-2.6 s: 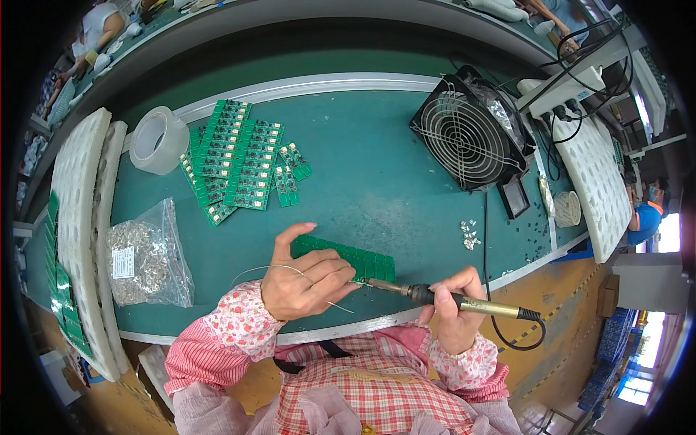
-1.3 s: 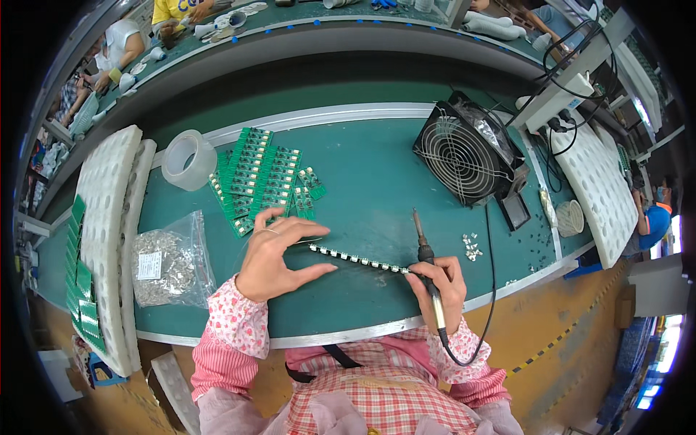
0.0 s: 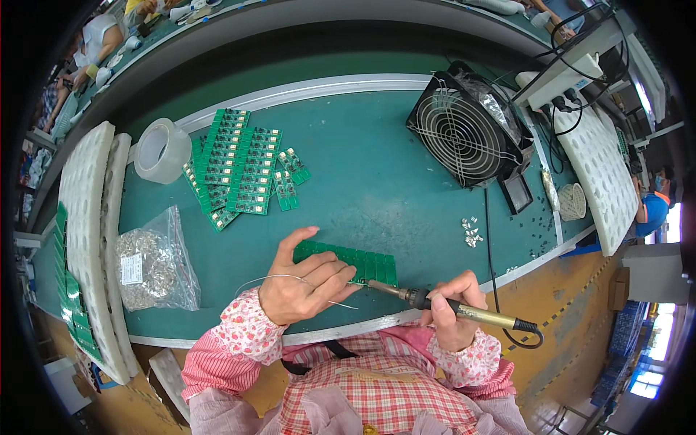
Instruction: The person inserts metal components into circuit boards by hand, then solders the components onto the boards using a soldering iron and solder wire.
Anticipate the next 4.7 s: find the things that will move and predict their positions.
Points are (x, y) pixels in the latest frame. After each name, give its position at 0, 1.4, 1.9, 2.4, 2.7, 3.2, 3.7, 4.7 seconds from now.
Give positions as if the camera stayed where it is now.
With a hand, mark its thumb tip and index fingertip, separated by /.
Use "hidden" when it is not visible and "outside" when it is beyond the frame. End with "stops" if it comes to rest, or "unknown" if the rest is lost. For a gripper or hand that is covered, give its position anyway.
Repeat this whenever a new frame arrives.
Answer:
green circuit board panel: (348, 261) (363, 260) (349, 251) (349, 250) (352, 254) (367, 268) (372, 295) (368, 294)
soldering iron: (444, 304) (424, 266) (425, 262) (426, 260) (430, 261) (441, 276) (443, 303) (429, 302)
thin solder wire: (294, 277) (293, 237) (240, 232) (246, 231) (248, 234) (258, 253) (272, 297) (276, 292)
left hand: (351, 283)/(348, 272) (357, 269)/(352, 252) (307, 263)/(296, 225) (302, 252)/(300, 239) (304, 253)/(305, 242) (312, 273)/(316, 265) (315, 307)/(328, 303) (331, 319)/(328, 284)
right hand: (428, 296)/(439, 294) (399, 273)/(409, 263) (401, 265)/(412, 255) (404, 263)/(413, 255) (407, 263)/(417, 255) (419, 276)/(428, 269) (423, 303)/(432, 297) (411, 304)/(417, 293)

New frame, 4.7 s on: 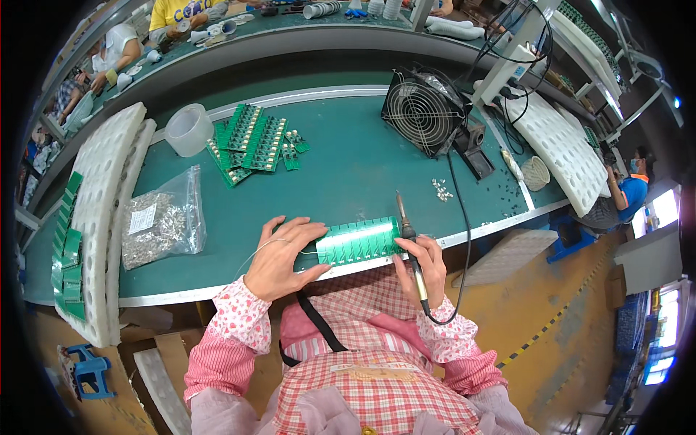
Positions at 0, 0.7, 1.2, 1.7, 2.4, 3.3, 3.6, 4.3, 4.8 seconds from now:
soldering iron: (413, 251) (410, 281) (494, 282) (460, 294) (463, 276) (452, 276) (464, 276) (451, 280) (441, 282)
thin solder wire: (276, 239) (343, 286) (362, 292) (378, 296) (333, 271) (333, 273) (332, 272) (321, 277) (311, 282)
left hand: (325, 271)/(322, 231) (386, 290)/(378, 285) (401, 296)/(390, 291) (418, 316)/(413, 308) (376, 273)/(366, 277) (376, 275)/(370, 279) (374, 275)/(366, 281) (362, 281)/(355, 284) (349, 283)/(344, 287)
right hand: (398, 259)/(401, 239) (391, 292)/(394, 280) (478, 282)/(482, 274) (444, 310)/(445, 296) (456, 275)/(455, 268) (448, 275)/(446, 271) (461, 273)/(461, 268) (446, 278)/(446, 273) (438, 279)/(437, 273)

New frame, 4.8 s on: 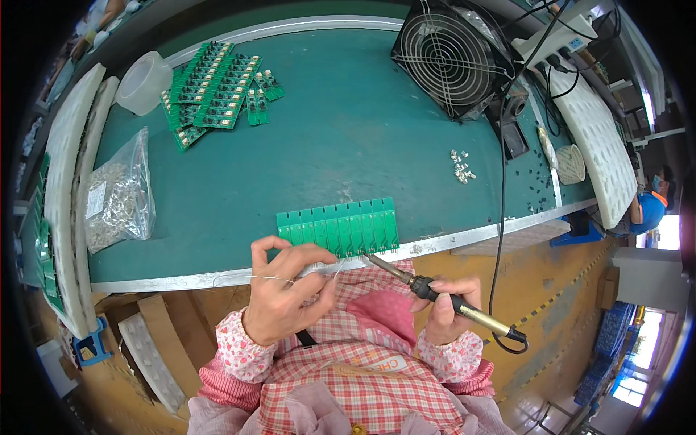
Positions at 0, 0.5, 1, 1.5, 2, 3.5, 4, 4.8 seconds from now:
soldering iron: (442, 297) (431, 293) (435, 294) (429, 294) (428, 295) (414, 290) (423, 295) (404, 292)
thin solder wire: (275, 277) (279, 274) (278, 276) (281, 273) (281, 273) (266, 276) (263, 276) (258, 275)
left hand: (324, 280)/(316, 288) (331, 279)/(318, 288) (330, 279)/(317, 290) (334, 277)/(323, 285) (336, 276)/(322, 287) (319, 279)/(303, 288) (314, 280)/(301, 291) (308, 279)/(294, 290)
right hand: (438, 294)/(438, 283) (424, 292)/(425, 281) (427, 298)/(427, 284) (423, 291)/(424, 281) (423, 292)/(425, 282) (407, 290)/(411, 278) (416, 296)/(422, 279) (396, 290)/(400, 280)

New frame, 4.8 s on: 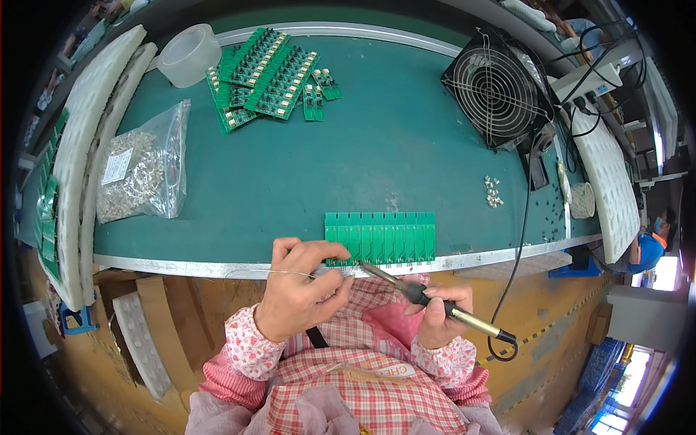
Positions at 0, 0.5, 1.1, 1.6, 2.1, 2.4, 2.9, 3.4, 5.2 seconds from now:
soldering iron: (433, 302) (439, 306) (426, 301) (422, 304) (420, 301) (414, 302) (414, 304) (416, 304) (459, 191)
thin solder wire: (291, 272) (287, 270) (283, 271) (285, 270) (270, 264) (273, 265) (275, 265) (279, 303) (274, 143)
left hand: (341, 281)/(328, 290) (338, 285)/(328, 290) (330, 283)/(320, 289) (334, 282)/(324, 285) (318, 281)/(314, 280) (321, 279)/(317, 278) (323, 279)/(317, 278) (330, 304)/(325, 305) (342, 160)/(318, 162)
right hand: (427, 299)/(430, 290) (426, 306)/(432, 295) (421, 299)/(426, 290) (415, 304)/(420, 293) (412, 301)/(417, 290) (405, 300)/(409, 291) (402, 300)/(407, 294) (384, 314)/(391, 294) (428, 188)/(437, 175)

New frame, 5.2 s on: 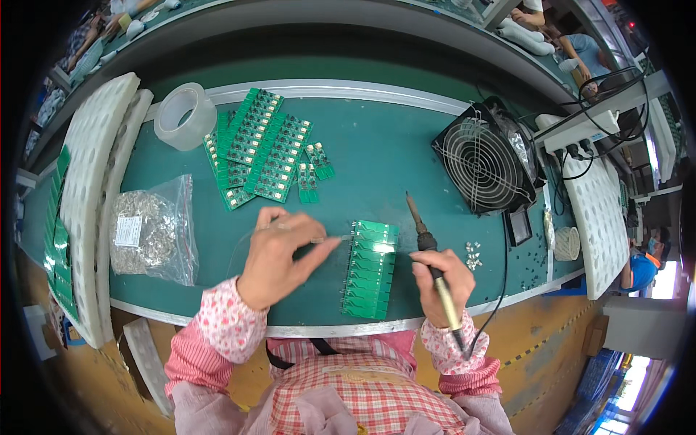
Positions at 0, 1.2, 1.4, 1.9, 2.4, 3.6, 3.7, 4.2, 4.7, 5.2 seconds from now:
soldering iron: (436, 269) (427, 253) (427, 256) (431, 255) (427, 257) (424, 270) (424, 270) (426, 266) (424, 268) (427, 278)
thin solder wire: (274, 228) (289, 215) (290, 215) (290, 214) (292, 216) (290, 222) (290, 222) (290, 220) (290, 220) (289, 229)
left hand: (334, 244)/(314, 247) (336, 237)/(325, 243) (338, 237)/(325, 243) (339, 235)/(327, 242) (343, 236)/(330, 242) (342, 243)/(329, 250) (341, 244)/(328, 249) (342, 241)/(330, 248) (344, 243)/(335, 246) (340, 254)/(331, 258)
right hand: (410, 264)/(418, 256) (427, 243)/(425, 244) (423, 248)/(422, 247) (428, 247)/(427, 246) (424, 249)/(423, 248) (420, 263)/(420, 260) (419, 262)/(418, 260) (424, 259)/(422, 256) (419, 262)/(419, 259) (424, 272)/(423, 268)

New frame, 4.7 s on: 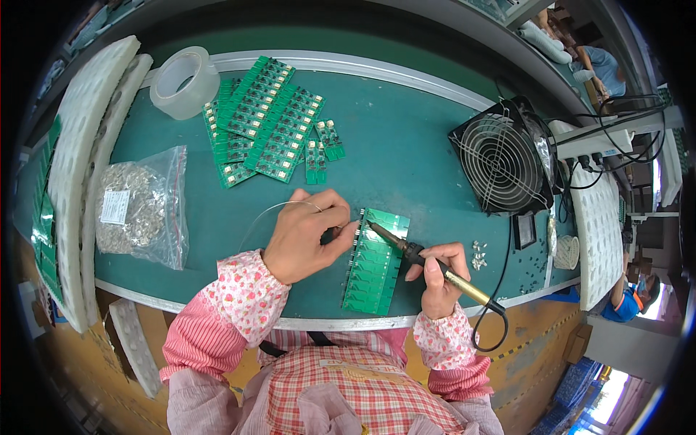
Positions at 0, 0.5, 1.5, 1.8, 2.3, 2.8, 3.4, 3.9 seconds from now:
soldering iron: (432, 264) (434, 275) (434, 274) (432, 272) (429, 274) (431, 282) stops
thin solder wire: (293, 201) (291, 211) (291, 210) (294, 213) (291, 211) (288, 225) stops
left hand: (349, 230)/(339, 233) (344, 242)/(335, 245) (345, 239)/(339, 239) (348, 239)/(340, 239) (347, 239)/(341, 238) (343, 252)/(337, 250) stops
right hand: (428, 258)/(427, 254) (432, 268)/(429, 264) (433, 267)/(431, 262) (427, 266)/(426, 261) (422, 269)/(422, 263) (430, 275)/(427, 270) stops

